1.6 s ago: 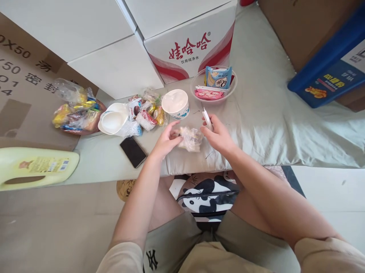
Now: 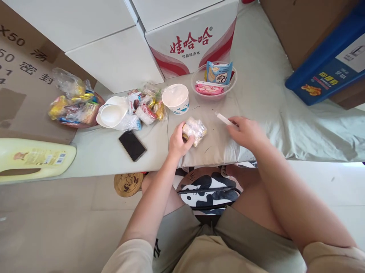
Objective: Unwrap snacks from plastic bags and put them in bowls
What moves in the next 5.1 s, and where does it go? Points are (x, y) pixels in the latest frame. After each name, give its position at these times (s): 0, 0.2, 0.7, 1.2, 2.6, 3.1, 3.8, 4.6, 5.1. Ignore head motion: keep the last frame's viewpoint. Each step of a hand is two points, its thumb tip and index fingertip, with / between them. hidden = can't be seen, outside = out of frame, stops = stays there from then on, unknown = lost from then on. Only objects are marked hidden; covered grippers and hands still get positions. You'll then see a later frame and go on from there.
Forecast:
white utility knife: (228, 122) (220, 120) (222, 122) stops
clear plastic bag: (194, 131) (193, 131) (187, 134) (186, 131) (180, 137) (180, 141) (184, 143) (169, 138) (166, 139)
yellow cookie packets: (194, 132) (194, 131) (193, 136) (192, 134) (185, 134) (192, 141) (195, 135) (188, 95) (209, 62)
left hand: (193, 136)/(186, 123) (184, 130)/(183, 126) (170, 127)/(172, 134) (167, 127)/(168, 131) (169, 133)/(168, 127) (176, 131)/(175, 134) (179, 127)/(178, 131) (165, 123)/(161, 129) (162, 125)/(160, 130)
right hand: (229, 127)/(227, 126) (212, 130)/(210, 120) (209, 131)/(202, 124) (208, 134)/(204, 134) (202, 138)/(199, 137) (199, 147)/(187, 132) (192, 144)/(191, 131) (187, 108)/(191, 97) (206, 78)/(211, 50)

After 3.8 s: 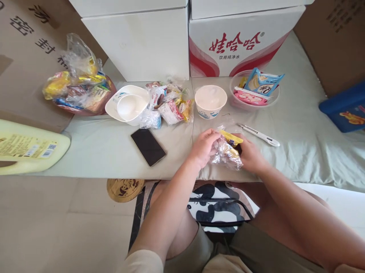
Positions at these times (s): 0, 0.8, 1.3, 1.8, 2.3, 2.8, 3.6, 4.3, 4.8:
clear plastic bag: (225, 152) (217, 145) (214, 145) (217, 142) (219, 143) (219, 145) (220, 138) (222, 130) (224, 133)
yellow cookie packets: (231, 143) (245, 98) (273, 67) (257, 79) (266, 81) stops
left hand: (223, 133)/(217, 137) (203, 125)/(199, 132) (199, 127)/(196, 133) (204, 127)/(201, 132) (203, 128)/(200, 133) (202, 127)/(200, 132) (208, 148)/(211, 149) (196, 138)/(196, 140) (190, 130)/(186, 132)
right hand: (225, 153)/(224, 138) (235, 113)/(241, 101) (258, 83)/(276, 53) (245, 85)/(256, 72) (262, 84)/(267, 65) (243, 142)/(239, 136) (228, 159)/(225, 143) (253, 141)/(249, 137) (261, 132)/(257, 138)

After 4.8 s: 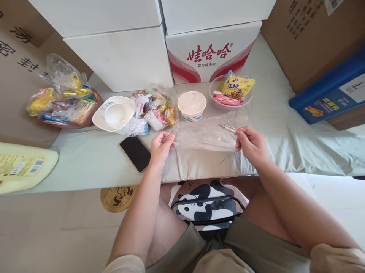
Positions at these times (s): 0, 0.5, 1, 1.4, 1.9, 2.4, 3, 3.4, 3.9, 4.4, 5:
clear plastic bag: (205, 135) (201, 145) (209, 157) (215, 165) (212, 166) (204, 159) (202, 155) (202, 153) (201, 151) (202, 159) (203, 163)
left hand: (174, 135)/(171, 138) (177, 144)/(176, 135) (187, 149)/(189, 143) (194, 150)/(193, 144) (193, 147)/(192, 144) (177, 135)/(177, 131) (195, 148)/(193, 142) (184, 143)/(181, 143) (183, 137)/(186, 149) (188, 142)/(185, 152) (189, 149)/(191, 150)
right hand: (236, 132)/(234, 137) (229, 147)/(223, 131) (219, 149)/(215, 143) (213, 153)/(209, 150) (212, 152)/(208, 148) (211, 144)/(211, 144) (204, 150)/(208, 148) (215, 141)/(217, 142) (219, 139)/(217, 145) (208, 150)/(204, 151) (208, 151)/(205, 150)

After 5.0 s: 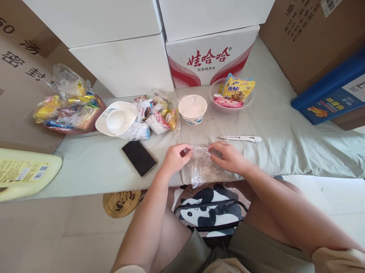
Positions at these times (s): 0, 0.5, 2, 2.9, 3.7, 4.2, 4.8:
clear plastic bag: (205, 166) (204, 166) (203, 159) (203, 146) (224, 137) (202, 102) hidden
left hand: (191, 153)/(193, 153) (192, 153)/(193, 154) (194, 156)/(190, 149) (195, 148)/(196, 144) (224, 142)/(214, 132) (200, 104)/(198, 102) (182, 93)/(181, 90)
right hand: (210, 154)/(207, 153) (210, 156)/(207, 156) (212, 150)/(212, 137) (213, 143)/(215, 146) (230, 143)/(228, 142) (226, 126)/(226, 127) (223, 127)/(223, 131)

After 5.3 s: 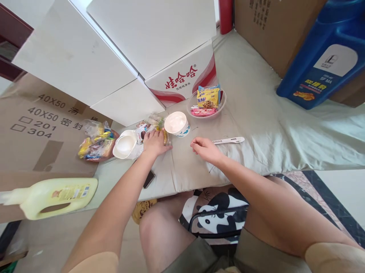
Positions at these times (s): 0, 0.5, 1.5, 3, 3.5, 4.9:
white utility knife: (228, 140) (228, 140) (228, 128) (218, 137) (227, 138) (227, 138)
clear plastic bag: (160, 137) (130, 114) (190, 138) (191, 152) (201, 155) (192, 150)
small golden snack packet: (164, 137) (133, 122) (184, 141) (188, 153) (191, 156) (185, 159)
left hand: (170, 144)/(163, 133) (132, 120)/(129, 122) (180, 149)/(176, 137) (179, 151)/(180, 146) (188, 159)/(188, 151) (181, 158)/(181, 159)
right hand: (192, 146)/(192, 149) (188, 143)/(189, 146) (226, 133)/(226, 130) (210, 148)/(204, 142) (200, 151)/(200, 152) (196, 158)/(194, 160)

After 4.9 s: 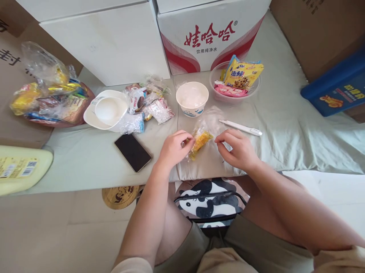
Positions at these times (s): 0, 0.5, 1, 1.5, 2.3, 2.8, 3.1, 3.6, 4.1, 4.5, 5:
clear plastic bag: (204, 134) (202, 131) (207, 143) (207, 132) (183, 135) (170, 132) (168, 132) (171, 132) (183, 130) (185, 133) (189, 137)
small golden snack packet: (200, 143) (206, 133) (209, 138) (225, 124) (219, 137) (224, 62) (207, 53) (219, 72) (222, 72) stops
left hand: (196, 141)/(195, 143) (188, 130)/(184, 136) (194, 133)/(191, 141) (184, 126)/(180, 132) (141, 127)/(140, 134) (142, 121)/(140, 130) (140, 119)/(139, 131) (143, 118)/(142, 130) (155, 115)/(152, 128) (161, 118)/(158, 127) (160, 132)/(153, 130)
right hand: (219, 143)/(215, 146) (211, 150)/(207, 143) (220, 141)/(208, 133) (226, 128)/(231, 123) (223, 131)/(226, 122) (222, 73)/(225, 58) (213, 55)/(203, 47) (225, 59)/(223, 59) (214, 72)/(222, 71) (202, 144)/(197, 133) (219, 146)/(209, 144)

